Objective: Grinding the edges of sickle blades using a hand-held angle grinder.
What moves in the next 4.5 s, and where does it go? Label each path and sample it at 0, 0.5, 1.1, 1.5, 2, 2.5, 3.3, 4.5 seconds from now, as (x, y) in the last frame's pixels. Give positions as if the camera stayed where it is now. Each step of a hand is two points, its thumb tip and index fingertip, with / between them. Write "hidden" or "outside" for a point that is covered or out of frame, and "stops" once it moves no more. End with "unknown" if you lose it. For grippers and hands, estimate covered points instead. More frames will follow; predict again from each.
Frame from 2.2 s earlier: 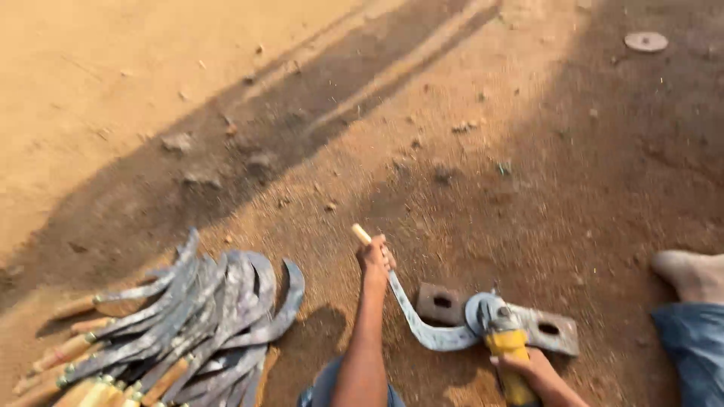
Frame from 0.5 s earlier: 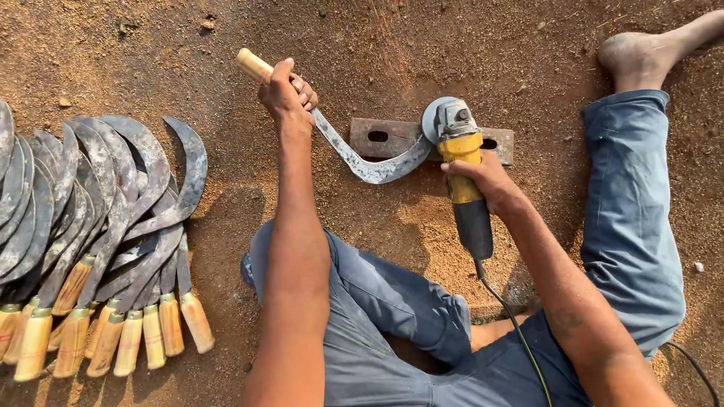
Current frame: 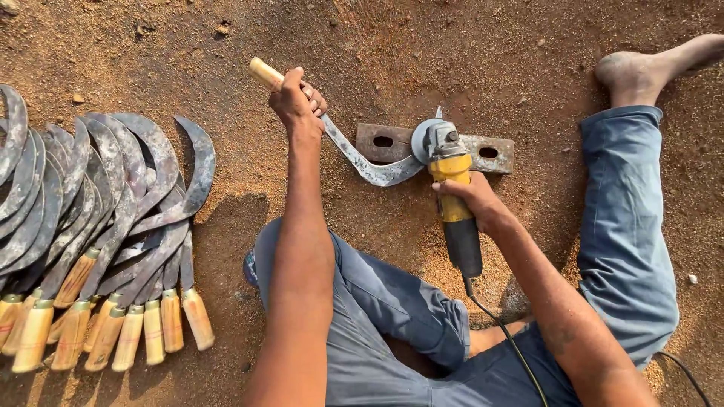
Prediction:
yellow and black angle grinder: (452, 192) (444, 202) (438, 205) (444, 202) (420, 203) (433, 205) (432, 209) (467, 173)
right hand: (438, 186)/(439, 179) (427, 196)/(428, 193) (421, 198)/(422, 195) (426, 194)/(427, 189) (407, 191)/(403, 186) (416, 197)/(416, 193) (415, 201)/(414, 196) (450, 166)/(451, 161)

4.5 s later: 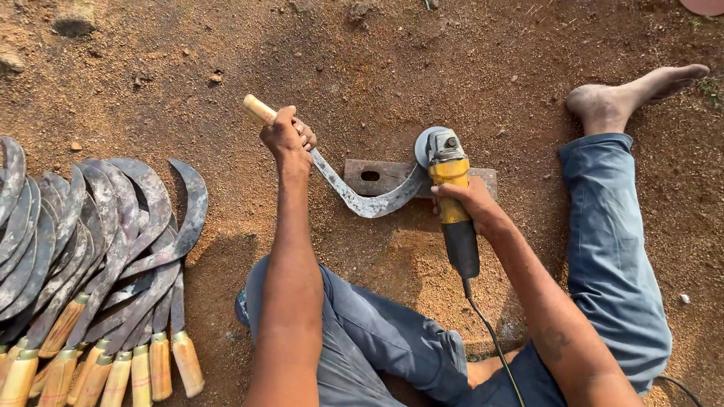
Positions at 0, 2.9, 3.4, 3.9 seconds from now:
yellow and black angle grinder: (452, 198) hidden hidden (498, 150)
shiny sickle with wooden handle: (340, 188) outside stops
dark sickle with wooden handle: (114, 266) (212, 214) (188, 227) (194, 148)
left hand: (293, 110)/(291, 119) (221, 304)/(216, 310) (123, 277)/(98, 273) (116, 53)/(138, 83)

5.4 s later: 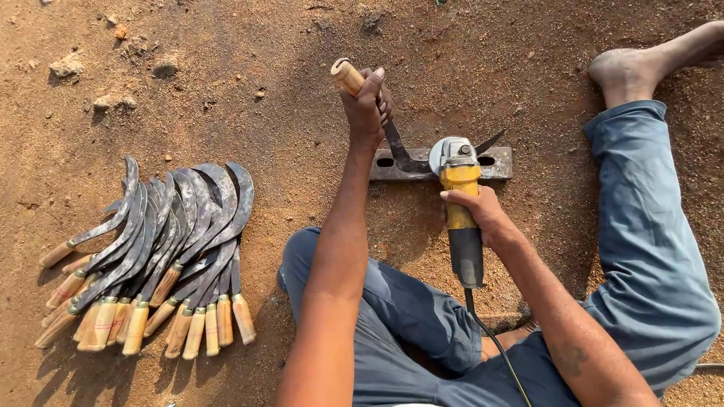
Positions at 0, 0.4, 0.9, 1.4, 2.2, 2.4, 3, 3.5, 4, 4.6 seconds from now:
yellow and black angle grinder: (460, 206) (484, 205) (493, 208) (497, 205) (530, 198) (520, 201) (536, 198) (543, 197) (544, 194) (489, 216)
dark sickle with wooden handle: (398, 153) (415, 153) (438, 146) (444, 144) (476, 146) (477, 150) (477, 149) (475, 146) (428, 174) (411, 161)
left hand: (379, 71)/(380, 80) (405, 62)/(405, 72) (470, 41)/(465, 60) (485, 35)/(482, 53) (551, 28)/(542, 33) (550, 36)/(546, 34) (554, 35)/(544, 25) (550, 32)/(546, 33) (444, 211)/(441, 211) (428, 227)/(411, 226)
right hand: (443, 197)/(447, 194) (467, 195)/(470, 192) (482, 191)/(478, 191) (485, 186)/(483, 186) (515, 181)/(514, 182) (511, 182)/(509, 182) (521, 180)/(520, 181) (531, 178)/(533, 177) (533, 176)/(533, 171) (488, 193)/(475, 195)

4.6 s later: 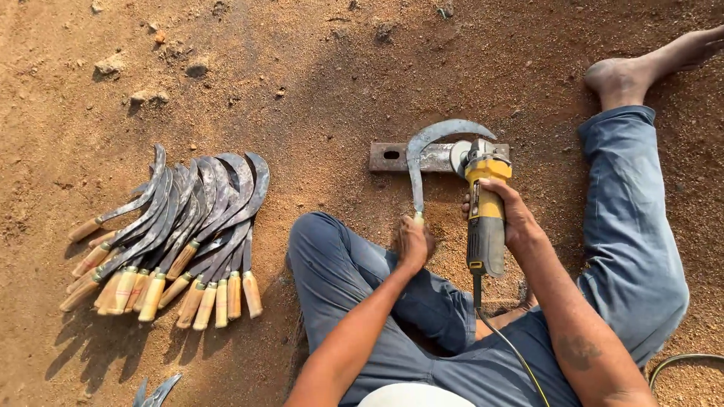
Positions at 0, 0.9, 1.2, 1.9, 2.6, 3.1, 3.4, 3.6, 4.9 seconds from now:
yellow and black angle grinder: (486, 203) (455, 219) (458, 217) (530, 210) (500, 223) (497, 215) (488, 212) (474, 208) (502, 213)
dark sickle with wooden handle: (414, 153) (417, 148) (416, 146) (412, 162) (402, 172) stops
left hand: (427, 221)/(411, 220) (447, 228)/(446, 238) (449, 232)/(449, 237) (411, 218)/(404, 216) (498, 231)/(493, 253) (500, 230)/(499, 244) (499, 231)/(500, 234) (476, 214)/(485, 223) (502, 222)/(501, 249)
right hand: (485, 180)/(474, 184) (447, 200)/(441, 210) (451, 201)/(443, 212) (524, 197)/(513, 192) (482, 210)/(488, 207) (479, 204)/(483, 201) (466, 198)/(467, 195) (462, 198)/(464, 197) (483, 195)/(487, 196)

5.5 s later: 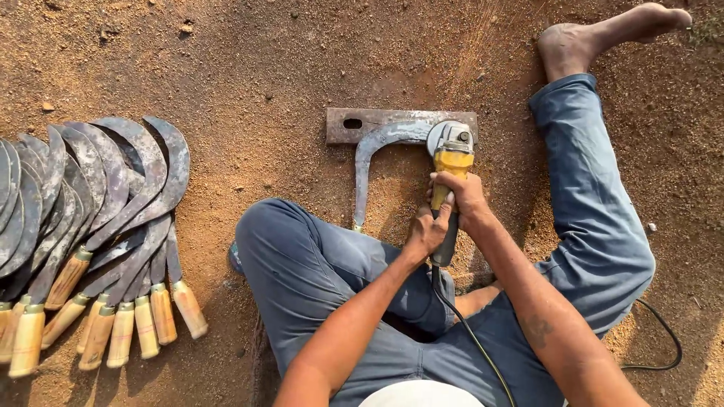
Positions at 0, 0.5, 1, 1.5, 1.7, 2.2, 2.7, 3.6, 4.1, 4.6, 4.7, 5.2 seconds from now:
yellow and black angle grinder: (449, 188) (462, 193) (467, 196) (471, 204) (472, 207) (434, 182) (436, 173) (420, 173) (414, 167) (403, 174) (406, 167) (413, 162)
left hand: (453, 201)/(446, 217) (461, 209)/(450, 224) (469, 208)/(455, 230) (469, 215)/(461, 235) (467, 214)/(461, 228) (437, 193)/(449, 200) (433, 185)/(449, 195) (424, 187)/(434, 182) (420, 181)/(436, 182) (406, 184)/(423, 176) (404, 179)/(421, 174) (407, 170)/(420, 185)
right hand: (439, 178)/(438, 176) (449, 183)/(449, 180) (458, 183)/(457, 181) (457, 193)/(455, 190) (456, 193)/(458, 189) (420, 179)/(422, 173) (421, 173)/(421, 166) (405, 181)/(404, 171) (396, 178)/(396, 166) (390, 177)/(391, 165) (392, 170)/(393, 161) (396, 162)/(398, 155)

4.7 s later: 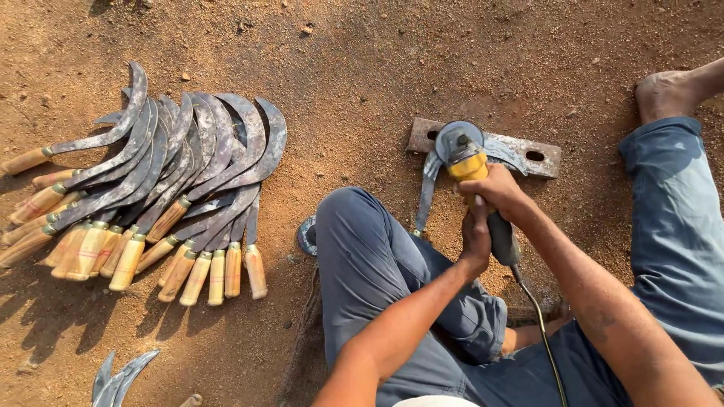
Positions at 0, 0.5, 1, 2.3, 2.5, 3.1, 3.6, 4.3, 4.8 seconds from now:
yellow and black angle grinder: (475, 190) (482, 187) (480, 188) (457, 206) (471, 188) (464, 210) (455, 216) (463, 198) (462, 201)
left hand: (472, 200)/(489, 200) (476, 192)/(485, 211) (481, 191)/(484, 212) (462, 217)/(474, 209) (472, 200)/(482, 204) (478, 219)/(471, 212) (463, 227)/(473, 221) (464, 209)/(475, 210) (463, 214)/(476, 214)
right hand: (460, 191)/(463, 183) (466, 183)/(468, 177) (468, 178)/(468, 173) (446, 212)/(448, 201) (455, 199)/(453, 192) (454, 216)/(450, 206) (445, 222)/(446, 210) (448, 204)/(446, 197) (444, 211)/(445, 202)

